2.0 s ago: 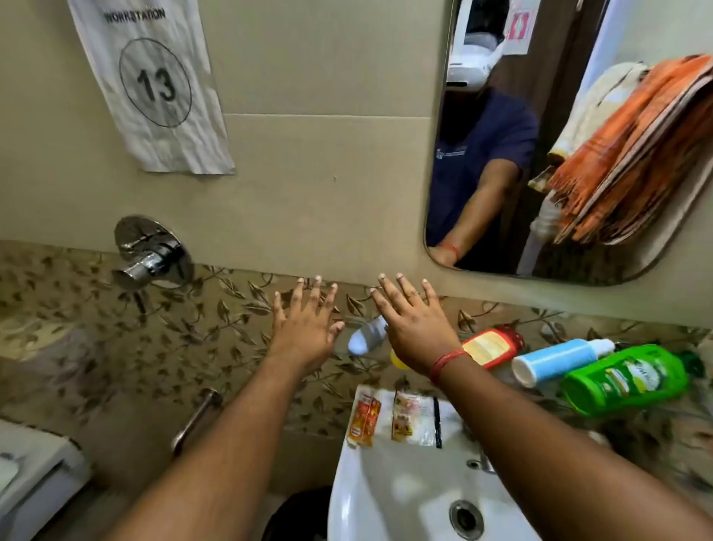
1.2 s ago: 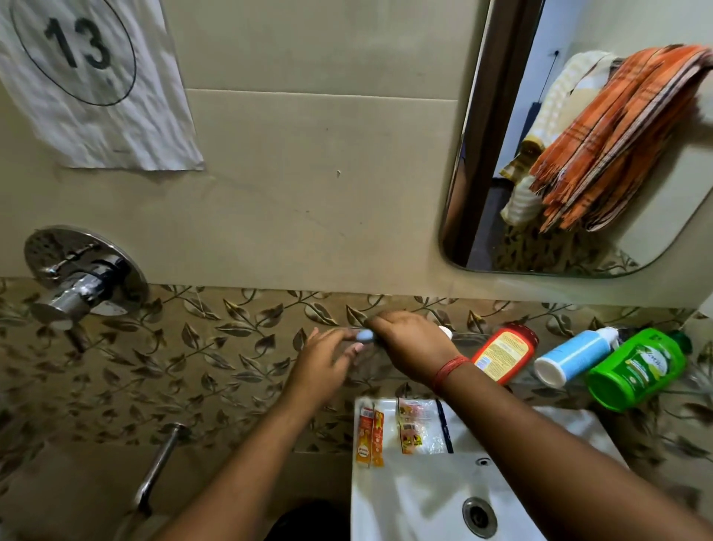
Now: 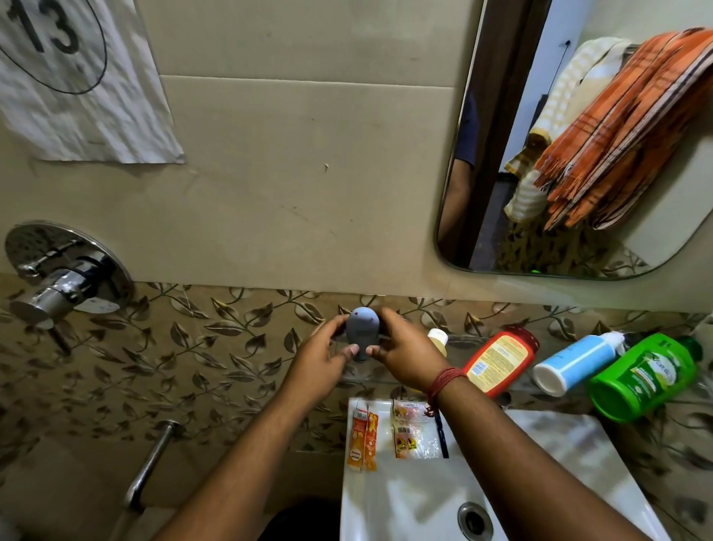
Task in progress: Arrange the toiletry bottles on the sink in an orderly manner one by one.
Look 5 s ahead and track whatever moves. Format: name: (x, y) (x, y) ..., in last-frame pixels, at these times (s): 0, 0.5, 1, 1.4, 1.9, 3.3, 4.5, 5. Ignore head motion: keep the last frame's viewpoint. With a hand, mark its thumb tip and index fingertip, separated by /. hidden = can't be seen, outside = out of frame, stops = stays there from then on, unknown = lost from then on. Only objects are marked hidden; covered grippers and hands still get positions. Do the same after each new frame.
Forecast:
small yellow squeeze bottle: (437, 346) (421, 370) (431, 347) (428, 329) (427, 332) stops
red shampoo bottle: (497, 365) (497, 365) (497, 365) (497, 365) (497, 365) (484, 368) (501, 318) (505, 319)
left hand: (352, 344)/(347, 313) (410, 387)/(412, 349) (423, 360)/(420, 337) (423, 350)/(414, 321) (427, 350)/(417, 328) (471, 403)/(462, 367) (491, 352)/(496, 327) (493, 360)/(482, 333)
right hand: (370, 344)/(365, 313) (441, 372)/(415, 334) (437, 356)/(423, 333) (434, 334)/(431, 313) (437, 343)/(426, 314) (485, 409)/(495, 391) (508, 358)/(511, 327) (515, 362)/(536, 320)

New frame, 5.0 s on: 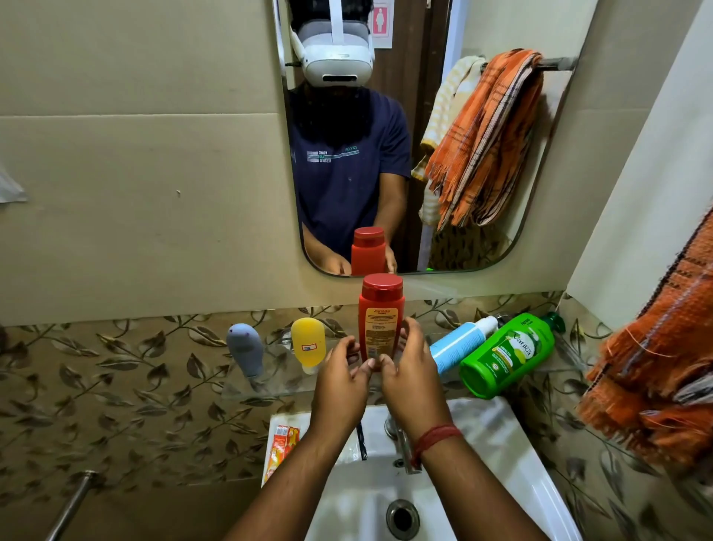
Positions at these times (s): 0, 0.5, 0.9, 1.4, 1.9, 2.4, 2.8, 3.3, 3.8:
light blue pump bottle: (459, 346) (459, 346) (459, 346) (459, 346) (459, 346) (450, 340) (440, 319) (448, 304) (444, 315)
left hand: (371, 358)/(363, 334) (384, 370)/(364, 328) (386, 372)/(365, 327) (389, 367)/(365, 324) (413, 371)/(417, 345) (431, 354)/(431, 338) (432, 361)/(423, 321) (451, 342)/(436, 306) (453, 346)/(430, 304)
right hand: (386, 357)/(403, 316) (388, 372)/(391, 324) (386, 375)/(388, 323) (385, 370)/(388, 320) (427, 394)/(437, 358) (427, 402)/(429, 360) (449, 371)/(459, 334) (454, 327)/(463, 299) (447, 334)/(455, 310)

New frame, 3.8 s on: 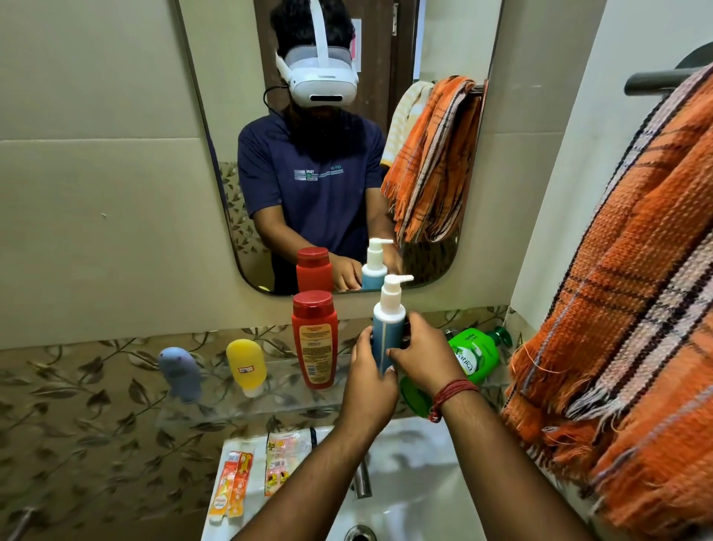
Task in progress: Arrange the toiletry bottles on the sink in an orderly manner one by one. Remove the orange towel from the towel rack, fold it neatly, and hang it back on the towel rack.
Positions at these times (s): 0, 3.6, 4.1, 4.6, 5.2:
green pump bottle: (468, 359) (469, 311) (463, 318) stops
left hand: (393, 364)/(372, 322) (472, 374)/(434, 324) (464, 383)/(431, 334) (339, 502)/(333, 456) outside/(298, 494)

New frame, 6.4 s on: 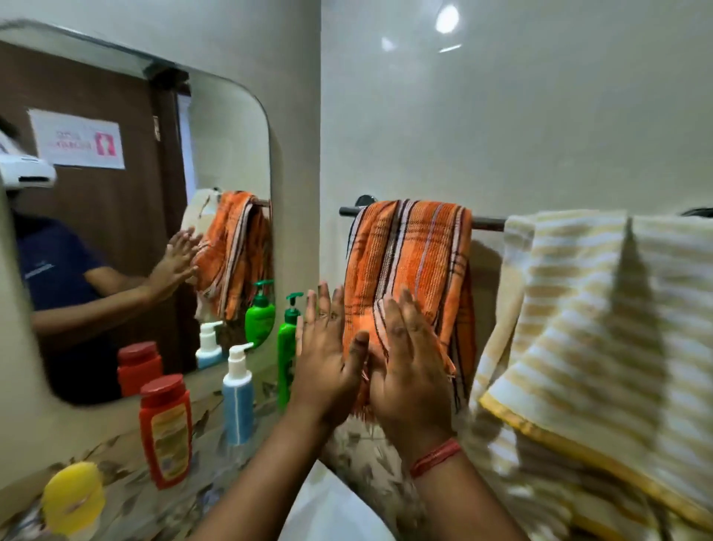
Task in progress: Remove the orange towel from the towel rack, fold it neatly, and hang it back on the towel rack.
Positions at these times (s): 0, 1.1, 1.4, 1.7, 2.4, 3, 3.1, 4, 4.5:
orange plaid towel: (409, 279) (388, 299) (372, 338) (302, 349) (198, 520) outside outside outside (253, 540)
left hand: (361, 328)/(338, 282) (371, 292)/(379, 260) (367, 391)/(381, 342) (314, 325)/(315, 304) (133, 410)/(217, 446) (85, 505)/(129, 515) (118, 502)/(163, 511) (219, 488)/(275, 473) outside/(197, 497)
right hand: (379, 340)/(390, 297) (363, 330)/(362, 319) (384, 264)/(392, 257) (301, 368)/(295, 322) (260, 440)/(200, 467) outside outside (319, 381)/(314, 404) (302, 355)/(297, 378)

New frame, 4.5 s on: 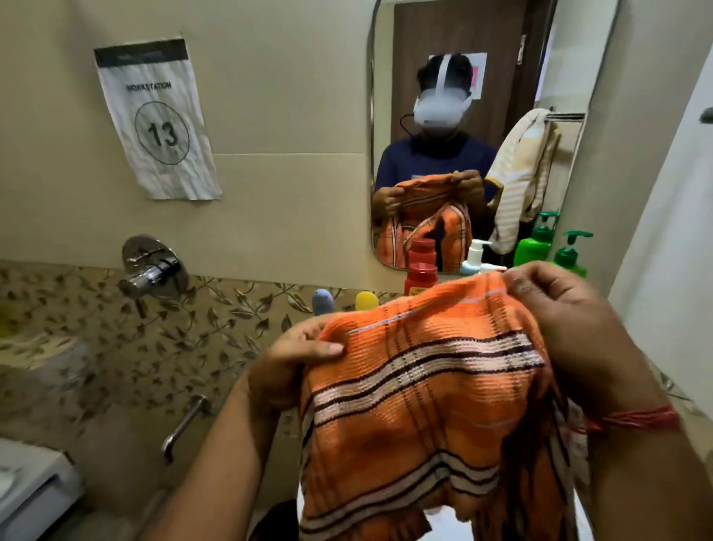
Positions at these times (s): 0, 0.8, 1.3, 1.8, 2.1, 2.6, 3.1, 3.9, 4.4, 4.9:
orange plaid towel: (429, 402) (335, 411) (361, 388) (363, 373) (383, 360) (413, 347) (364, 355) (351, 343) (340, 335) (382, 324)
left hand: (360, 349)/(387, 325) (342, 317)/(349, 308) (304, 348)/(320, 345) (353, 230)/(358, 209) (372, 253)/(378, 241) (361, 350)/(359, 356) (311, 219)/(308, 212) unknown
right hand: (506, 269)/(492, 287) (381, 320)/(380, 310) (440, 266)/(427, 274) (354, 283)/(353, 272) (415, 240)/(395, 243) (472, 232)/(456, 239) (376, 285)/(363, 292) unknown

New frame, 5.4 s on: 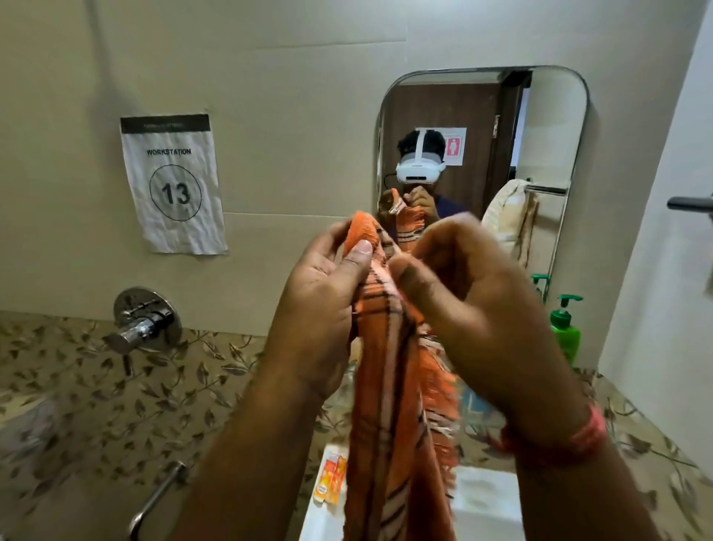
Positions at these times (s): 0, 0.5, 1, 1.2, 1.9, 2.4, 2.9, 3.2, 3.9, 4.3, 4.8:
orange plaid towel: (396, 390) (388, 412) (367, 411) (362, 400) (352, 408) (372, 434) (397, 416) (400, 455) (362, 421) (397, 465) (379, 424)
left hand: (365, 244)/(375, 216) (382, 281)/(379, 289) (385, 277)/(385, 254) (365, 252)/(356, 264) (366, 247)/(365, 256) (356, 247)/(356, 228) (277, 234)/(297, 254) (428, 322)/(436, 291) (226, 214)/(229, 237) (430, 340)/(427, 337) (291, 255)/(296, 272)
right hand: (385, 270)/(410, 253) (423, 284)/(394, 278) (412, 250)/(394, 258) (422, 241)/(398, 258) (394, 262)/(372, 281) (407, 306)/(406, 330) (464, 339)/(455, 342) (400, 303)/(385, 320) (481, 395)/(457, 386) (405, 333)/(407, 349) (445, 394)/(429, 366)

